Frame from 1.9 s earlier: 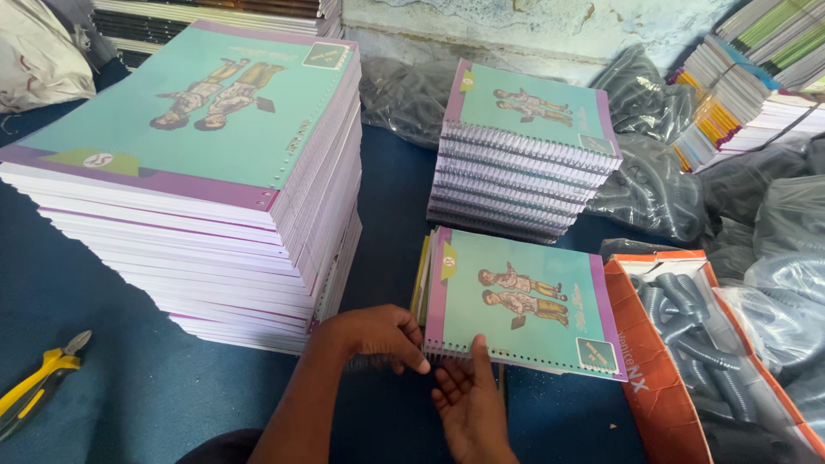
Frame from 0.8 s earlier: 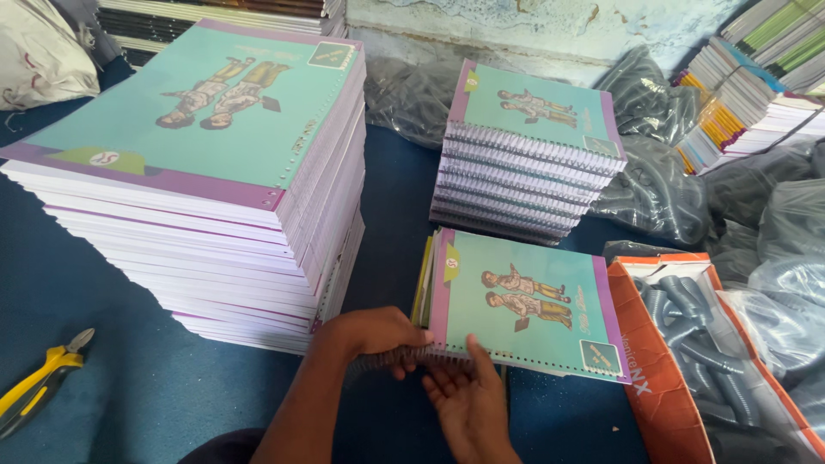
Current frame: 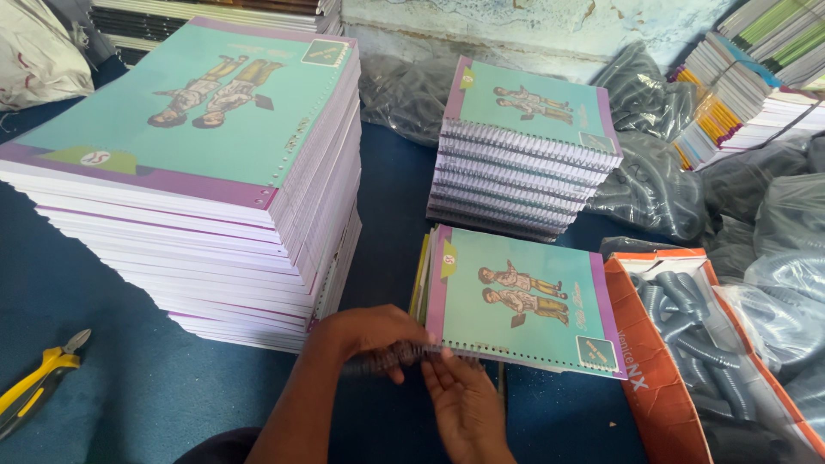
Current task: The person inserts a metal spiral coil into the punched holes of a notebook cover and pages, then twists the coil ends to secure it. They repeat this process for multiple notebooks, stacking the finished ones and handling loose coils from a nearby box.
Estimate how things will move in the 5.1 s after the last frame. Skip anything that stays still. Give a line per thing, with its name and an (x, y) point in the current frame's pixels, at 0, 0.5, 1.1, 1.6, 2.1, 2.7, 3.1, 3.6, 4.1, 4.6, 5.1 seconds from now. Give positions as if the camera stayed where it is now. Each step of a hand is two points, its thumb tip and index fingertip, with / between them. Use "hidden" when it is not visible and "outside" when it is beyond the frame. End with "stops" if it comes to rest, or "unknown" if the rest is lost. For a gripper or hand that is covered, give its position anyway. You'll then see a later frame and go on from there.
spiral binding coil: (407, 356) (405, 359) (411, 361) (410, 360) (410, 362) (413, 362) (412, 363) (414, 363) (414, 361) (428, 360) (432, 357)
left hand: (430, 338)/(419, 353) (426, 359)/(416, 358) (422, 369)/(415, 357) (435, 343)/(416, 363) (424, 361)/(417, 355) (420, 365)/(417, 357) (427, 368)/(420, 356) (427, 372)/(419, 362) (430, 363)/(416, 363) (419, 318)/(399, 331) (449, 354)/(449, 351)
right hand: (449, 349)/(453, 340) (457, 345)/(449, 338) (491, 340)/(459, 343) (480, 342)/(458, 338) (468, 338)/(447, 346) (462, 341)/(451, 345) (467, 334)/(446, 356) (499, 347)/(462, 357) (501, 346)/(460, 361) (473, 340)/(457, 361) (479, 344)/(471, 380)

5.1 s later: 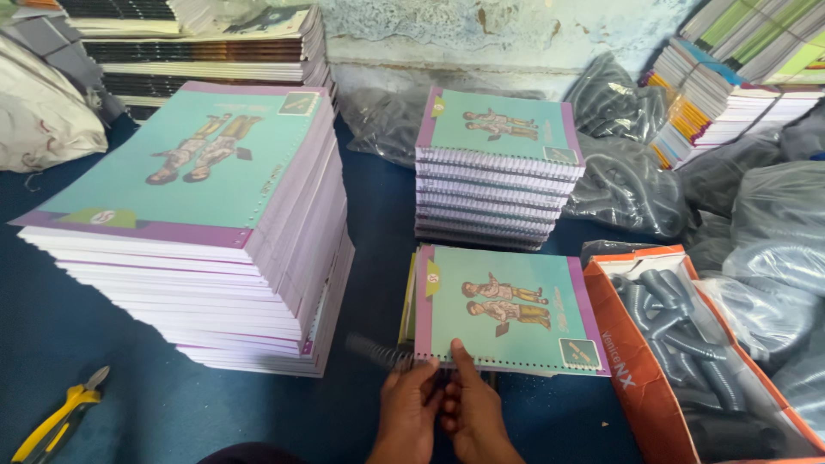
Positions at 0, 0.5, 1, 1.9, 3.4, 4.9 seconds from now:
left hand: (428, 356)/(431, 353) (427, 344)/(438, 353) (433, 342)/(435, 357) (432, 349)/(432, 352) (414, 333)/(426, 358) (421, 343)/(424, 354)
right hand: (458, 345)/(454, 379) (460, 358)/(462, 354) (490, 351)/(468, 353) (466, 344)/(461, 349) (495, 352)/(469, 353) (464, 362)/(461, 356)

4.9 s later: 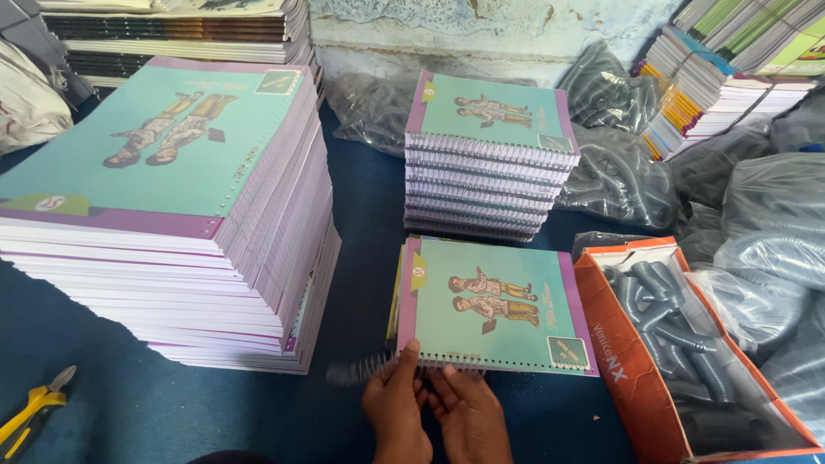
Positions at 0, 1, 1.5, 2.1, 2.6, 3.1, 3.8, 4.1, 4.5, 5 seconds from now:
left hand: (410, 346)/(414, 357) (405, 361)/(401, 353) (393, 354)/(404, 355) (404, 352)/(403, 352) (403, 353)/(403, 353) (402, 353)/(402, 350) (419, 348)/(424, 353) (442, 353)/(450, 357) (409, 353)/(420, 350) (401, 335)/(415, 353)
right hand: (455, 366)/(452, 359) (491, 351)/(461, 357) (488, 361)/(461, 357) (483, 357)/(461, 360) (482, 369)/(481, 372) (484, 365)/(471, 368) (485, 370)/(473, 375) (487, 370)/(475, 373) (485, 368)/(472, 373) (481, 369)/(470, 368)

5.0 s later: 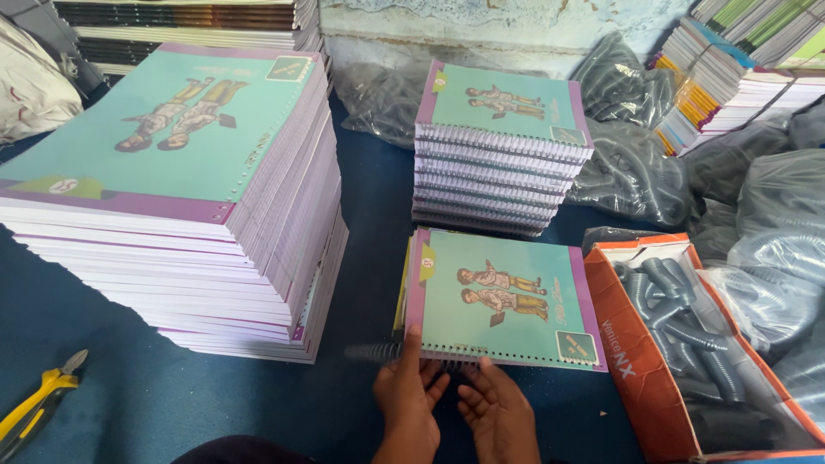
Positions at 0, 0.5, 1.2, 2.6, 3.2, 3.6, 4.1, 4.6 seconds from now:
left hand: (411, 329)/(425, 347) (452, 342)/(465, 353) (412, 352)/(405, 345) (415, 345)/(414, 348) (415, 353)/(409, 348) (410, 339)/(419, 353) (420, 336)/(426, 357) (430, 338)/(429, 360)
right hand: (491, 365)/(479, 363) (491, 353)/(473, 377) (496, 346)/(484, 361) (506, 341)/(476, 373) (510, 348)/(485, 365) (478, 361)/(480, 355) (475, 361)/(477, 351) (496, 355)/(483, 351)

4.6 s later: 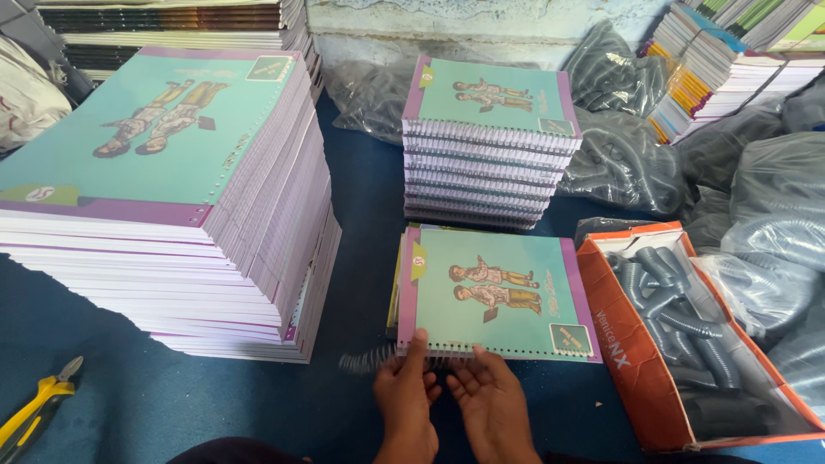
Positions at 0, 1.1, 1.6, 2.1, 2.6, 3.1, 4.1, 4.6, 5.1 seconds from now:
left hand: (418, 333)/(419, 354) (403, 349)/(392, 339) (401, 341)/(401, 337) (406, 341)/(408, 342) stops
right hand: (484, 347)/(473, 344) (486, 336)/(471, 359) (469, 343)/(461, 355) (473, 343)/(464, 355) (508, 339)/(477, 358) (474, 354)/(477, 341) (472, 354)/(467, 350) (507, 342)/(481, 348) (513, 338)/(482, 345)

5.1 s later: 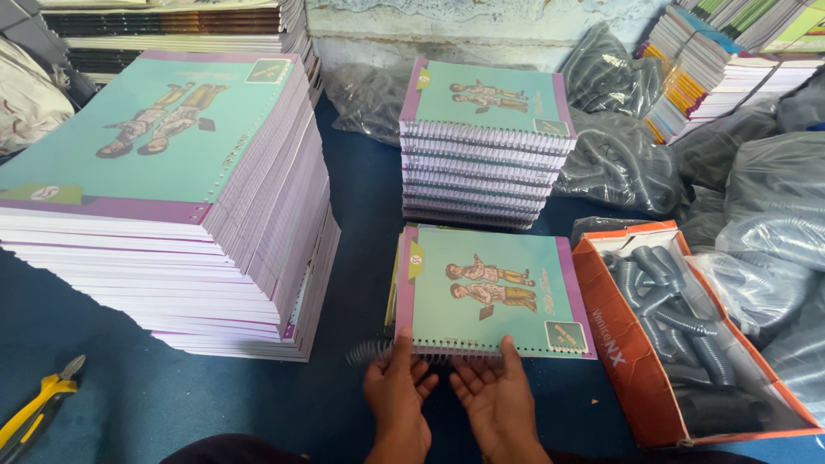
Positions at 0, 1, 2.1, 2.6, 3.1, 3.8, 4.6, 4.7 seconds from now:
left hand: (403, 335)/(406, 347) (407, 334)/(409, 348) (403, 333)/(411, 342) (404, 342)/(401, 339) (404, 337)/(409, 338) (418, 349)/(402, 340) (418, 334)/(419, 351) (412, 338)/(415, 348)
right hand: (510, 337)/(480, 345) (473, 353)/(469, 346) (507, 337)/(485, 359) (521, 335)/(494, 354) (490, 344)/(486, 343) (489, 338)/(478, 350) (524, 347)/(503, 346) (521, 346)/(499, 352)

